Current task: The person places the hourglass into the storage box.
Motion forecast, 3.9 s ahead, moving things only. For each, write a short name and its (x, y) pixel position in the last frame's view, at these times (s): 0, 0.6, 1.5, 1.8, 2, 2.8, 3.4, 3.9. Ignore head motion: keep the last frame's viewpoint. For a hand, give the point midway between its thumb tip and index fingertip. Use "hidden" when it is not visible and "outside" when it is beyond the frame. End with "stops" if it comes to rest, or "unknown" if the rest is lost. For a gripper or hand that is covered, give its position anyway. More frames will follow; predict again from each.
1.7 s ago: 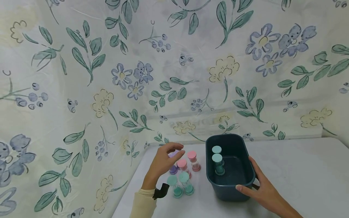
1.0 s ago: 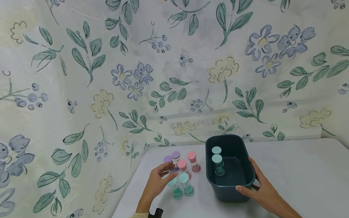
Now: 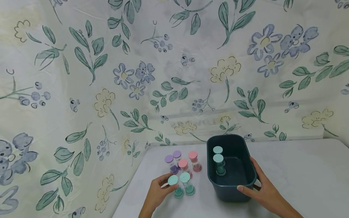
teal hourglass: (176, 187) (173, 185) (171, 171) (173, 164) (178, 159) (199, 152) (210, 155) (218, 159)
left hand: (167, 177) (163, 176) (161, 162) (162, 156) (167, 151) (187, 144) (200, 146) (207, 149)

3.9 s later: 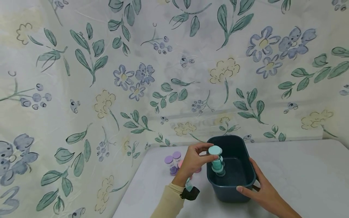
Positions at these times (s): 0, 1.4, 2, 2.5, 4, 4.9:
teal hourglass: (216, 159) (222, 172) stops
left hand: (206, 150) (214, 165) (212, 170) (210, 169) (210, 170) (210, 165)

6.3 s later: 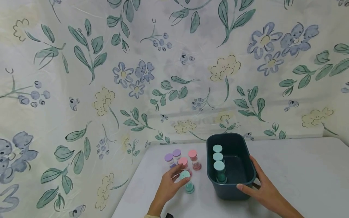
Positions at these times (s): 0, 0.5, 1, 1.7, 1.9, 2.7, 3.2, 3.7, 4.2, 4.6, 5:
teal hourglass: (187, 182) (187, 182) (185, 182) (186, 166) (188, 160) (205, 155) (215, 163) (218, 169) (218, 172) (219, 174) (220, 176)
left hand: (178, 169) (178, 173) (177, 171) (175, 157) (177, 153) (194, 147) (204, 153) (209, 161) (210, 164) (211, 167) (213, 170)

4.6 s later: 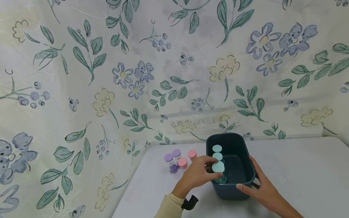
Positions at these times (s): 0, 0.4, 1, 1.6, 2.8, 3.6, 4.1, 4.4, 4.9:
left hand: (211, 167) (212, 170) (210, 173) (209, 177) (198, 155) (173, 152) (173, 158) (174, 161) (175, 161)

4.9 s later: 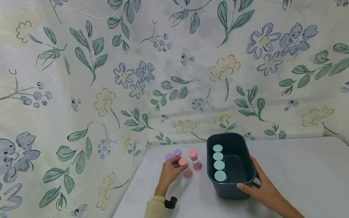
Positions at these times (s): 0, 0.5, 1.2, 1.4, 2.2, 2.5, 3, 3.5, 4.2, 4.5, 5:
pink hourglass: (185, 168) (183, 159) (189, 142) (193, 139) (213, 134) (220, 133) (228, 138) (231, 145) (235, 151) (234, 153) (233, 154)
left hand: (176, 160) (173, 151) (180, 135) (184, 132) (204, 125) (211, 125) (219, 131) (223, 138) (226, 145) (226, 147) (224, 148)

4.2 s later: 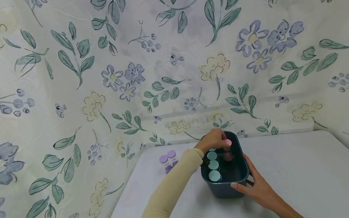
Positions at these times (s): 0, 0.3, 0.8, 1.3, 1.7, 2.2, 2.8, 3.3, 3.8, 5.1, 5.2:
pink hourglass: (186, 164) (186, 164) (186, 164) (186, 164) (186, 164) (186, 164) (186, 164) (189, 165) (189, 165) (185, 154) (185, 153)
left hand: (219, 144) (219, 146) (217, 147) (217, 146) (212, 135) (187, 136) (177, 148) (179, 153) (179, 154) (177, 140) (177, 139)

